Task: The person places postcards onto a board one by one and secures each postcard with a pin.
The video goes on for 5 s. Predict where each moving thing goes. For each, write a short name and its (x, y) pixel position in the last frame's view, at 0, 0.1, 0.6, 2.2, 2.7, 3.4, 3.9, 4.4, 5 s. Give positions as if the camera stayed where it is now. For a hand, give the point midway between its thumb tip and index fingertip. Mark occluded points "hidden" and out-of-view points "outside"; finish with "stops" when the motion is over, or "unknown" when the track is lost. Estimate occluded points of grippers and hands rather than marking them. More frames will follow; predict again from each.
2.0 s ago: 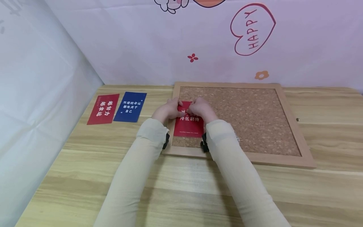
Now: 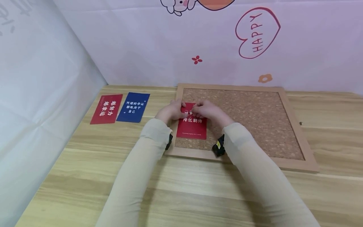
right hand: (196, 110) (196, 110) (206, 106) (279, 96) (280, 101) (283, 103) (285, 103) stops

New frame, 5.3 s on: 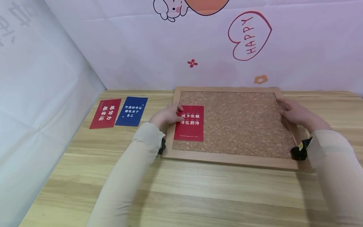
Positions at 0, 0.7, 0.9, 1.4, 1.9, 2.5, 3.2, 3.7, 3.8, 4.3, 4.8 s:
left hand: (187, 115) (171, 105) (160, 103) (142, 105) (135, 109) (135, 110) (134, 111) (133, 110) stops

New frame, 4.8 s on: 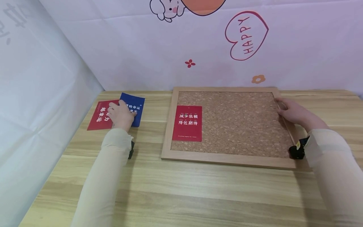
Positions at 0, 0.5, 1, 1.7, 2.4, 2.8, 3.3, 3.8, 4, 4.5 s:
blue postcard with white text: (130, 110) (131, 107) (132, 99) (146, 89) (171, 92) (185, 102) (197, 113) (202, 117) (203, 118) (206, 119)
left hand: (132, 108) (131, 103) (130, 97) (142, 86) (167, 88) (182, 95) (194, 104) (199, 115) (200, 116) (203, 117)

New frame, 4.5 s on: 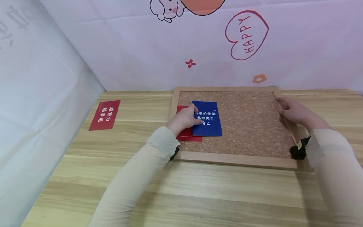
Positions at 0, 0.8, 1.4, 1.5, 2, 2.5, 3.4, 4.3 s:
blue postcard with white text: (206, 119) (211, 118) (215, 119) (215, 118) (216, 119) (217, 120) (218, 123) (218, 126)
left hand: (203, 117) (209, 116) (212, 117) (212, 117) (214, 118) (214, 119) (215, 122) (215, 125)

